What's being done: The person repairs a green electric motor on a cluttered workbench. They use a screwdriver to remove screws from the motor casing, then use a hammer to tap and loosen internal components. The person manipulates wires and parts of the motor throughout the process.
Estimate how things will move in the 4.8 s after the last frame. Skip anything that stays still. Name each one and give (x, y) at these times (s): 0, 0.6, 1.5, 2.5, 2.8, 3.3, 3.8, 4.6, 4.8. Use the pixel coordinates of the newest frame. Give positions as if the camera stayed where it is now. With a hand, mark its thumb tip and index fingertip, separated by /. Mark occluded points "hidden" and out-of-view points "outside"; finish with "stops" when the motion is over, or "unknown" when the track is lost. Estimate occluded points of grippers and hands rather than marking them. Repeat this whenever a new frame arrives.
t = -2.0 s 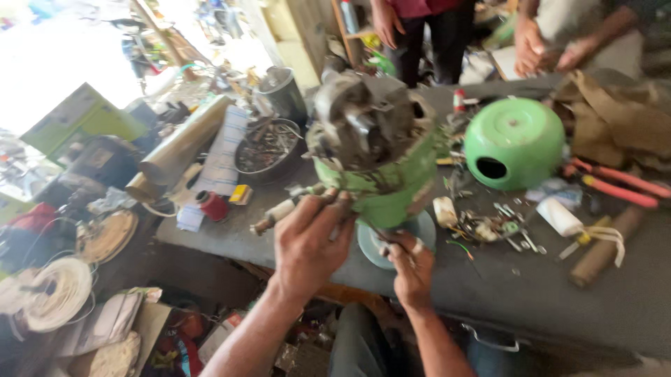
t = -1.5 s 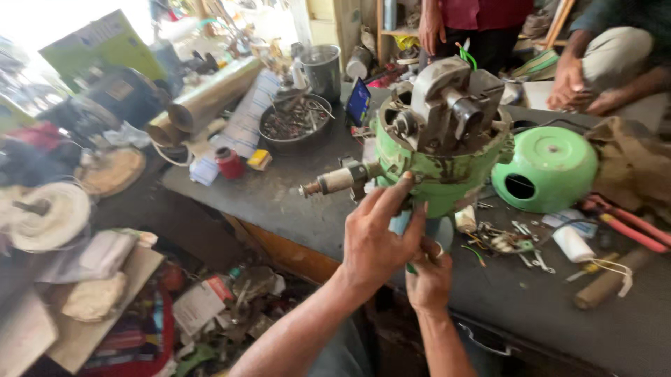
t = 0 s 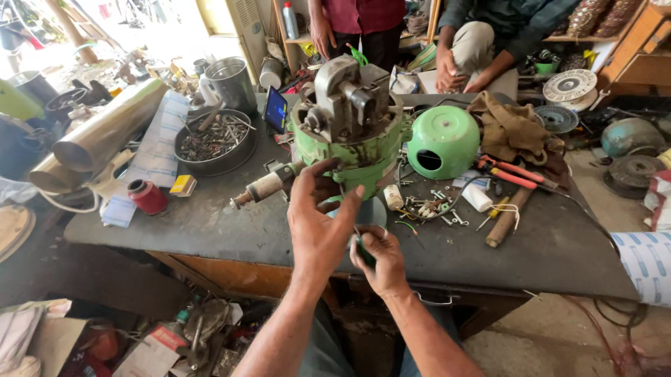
green electric motor: (348, 131) (345, 137) (347, 127) (335, 123) (341, 125) (339, 126) stops
green-handled screwdriver: (364, 249) (478, 215) (467, 173) stops
left hand: (358, 190)/(334, 161) (359, 205)/(331, 173) (336, 176)/(328, 174) (344, 178)/(335, 179) (348, 185)/(337, 182) (351, 190)/(329, 182) (341, 183)/(333, 180) stops
right hand: (368, 234)/(355, 230) (456, 213)/(464, 202) (347, 164)/(401, 81) (342, 165)/(358, 155) (346, 167)/(355, 157) (341, 172)/(346, 158) stops

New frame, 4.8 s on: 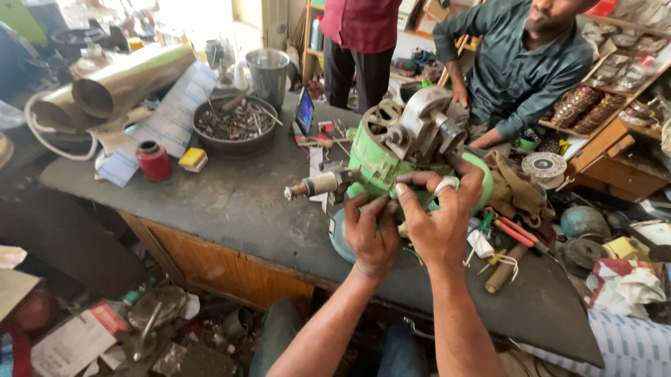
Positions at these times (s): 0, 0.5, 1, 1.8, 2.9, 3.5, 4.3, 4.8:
green electric motor: (404, 150) (401, 147) (400, 144) (408, 148) (404, 152) (393, 151) (379, 160) (379, 160)
left hand: (389, 203)/(384, 197) (386, 201)/(382, 193) (386, 199)/(380, 190) (398, 205)/(385, 197) (392, 204)/(385, 200) (391, 206)/(382, 198) (415, 263)/(407, 260) (443, 284)/(435, 272)
right hand: (398, 189)/(407, 181) (395, 188)/(404, 179) (397, 186)/(404, 177) (397, 187)/(409, 185) (402, 200)/(412, 194) (400, 193)/(407, 186) (449, 233)/(455, 231) (459, 291)/(461, 279)

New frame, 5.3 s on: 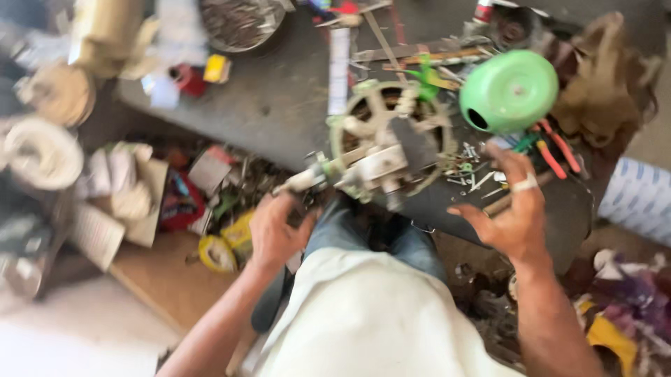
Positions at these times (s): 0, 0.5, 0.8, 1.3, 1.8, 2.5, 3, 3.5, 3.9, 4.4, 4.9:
green electric motor: (390, 141) (377, 139) (386, 144) (386, 143) (386, 140) (385, 141) (392, 140) (382, 145) (381, 141) (385, 147) (389, 149)
left hand: (318, 214)/(303, 205) (322, 195)/(304, 126) (328, 196)/(314, 138) (328, 187)/(318, 130) (332, 186)/(323, 125) (329, 185)/(325, 110) (333, 187)/(327, 112) (327, 189)/(322, 116) (336, 196)/(325, 121) (343, 202)/(324, 124) (346, 204)/(326, 129)
right hand: (452, 205)/(492, 147) (392, 183)/(396, 123) (394, 190)/(419, 135) (381, 183)/(416, 133) (386, 183)/(416, 133) (389, 194)/(424, 134) (385, 186)/(455, 120) (412, 84)/(419, 63) (444, 123)/(430, 103) (438, 118)/(435, 107) (429, 120)/(426, 105)

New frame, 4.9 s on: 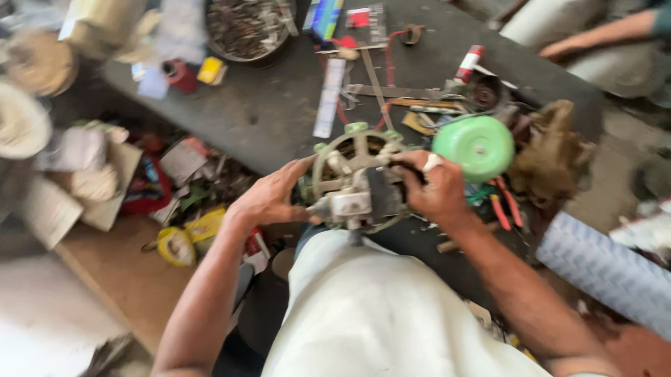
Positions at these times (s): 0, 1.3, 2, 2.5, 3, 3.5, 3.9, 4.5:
green electric motor: (362, 183) (368, 174) (383, 182) (368, 176) (347, 174) (349, 174) (344, 172) (379, 178)
left hand: (317, 223)/(312, 155) (315, 144)/(337, 128) (327, 145)/(336, 140) (324, 136)/(341, 130) (335, 102)/(355, 121) (325, 100)/(355, 131) (330, 108)/(351, 127) (345, 199)/(390, 118)
right hand: (397, 169)/(396, 158) (398, 218)/(420, 176) (448, 218)/(435, 191) (423, 219)/(434, 179) (431, 231)/(440, 196) (433, 237)/(440, 192) (434, 242)/(441, 196) (498, 225)/(514, 237)

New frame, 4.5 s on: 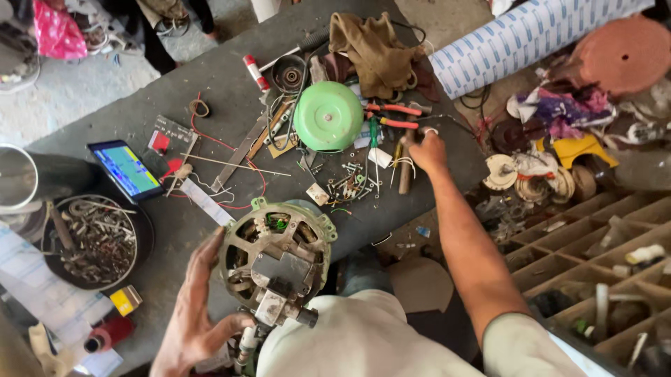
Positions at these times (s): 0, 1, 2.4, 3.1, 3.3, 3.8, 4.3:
green electric motor: (275, 257) (262, 244) (268, 243) (271, 237) (258, 252) (248, 268) (252, 263)
wooden-handled hammer: (407, 157) (437, 193) (380, 223) (432, 152) stops
left hand: (255, 326)/(214, 236) (277, 280)/(229, 228) (277, 291)/(234, 236) (259, 319)/(207, 265) (269, 327)/(222, 273) (256, 336)/(204, 274) (253, 326)/(208, 271)
right hand: (402, 138)/(423, 128) (433, 186)/(423, 182) (366, 193)/(349, 202) (356, 238)/(348, 169) (302, 297)/(275, 223) (278, 307)/(260, 248) (285, 304)/(274, 241)

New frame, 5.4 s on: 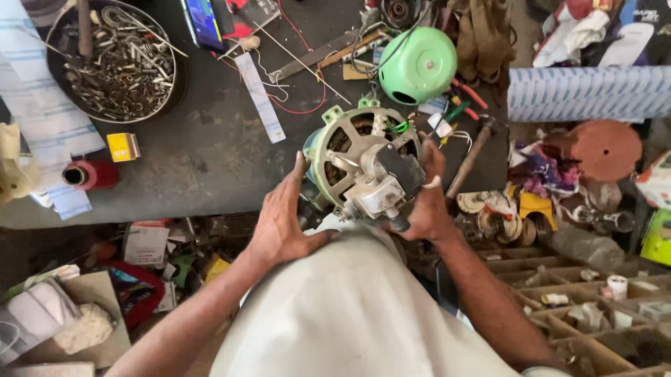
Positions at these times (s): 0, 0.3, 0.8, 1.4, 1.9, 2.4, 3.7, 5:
green electric motor: (367, 162) (364, 166) (367, 156) (377, 157) (378, 154) (374, 153) (379, 161) (375, 159)
wooden-handled hammer: (470, 159) (464, 170) (527, 116) (369, 83) (374, 84) (375, 79) hidden hidden
left hand: (331, 236)/(293, 156) (346, 229)/(303, 170) (350, 223)/(316, 172) (362, 228)/(325, 181) (365, 228)/(324, 177) (362, 228)/(322, 176) (321, 148)/(326, 122) (318, 146)/(339, 110)
right hand: (379, 227)/(421, 153) (452, 157)/(486, 140) (533, 101)/(531, 90) (368, 71)/(338, 71) (364, 72)/(337, 75) (365, 65)/(338, 66) (391, 224)/(438, 140) (356, 229)/(419, 163)

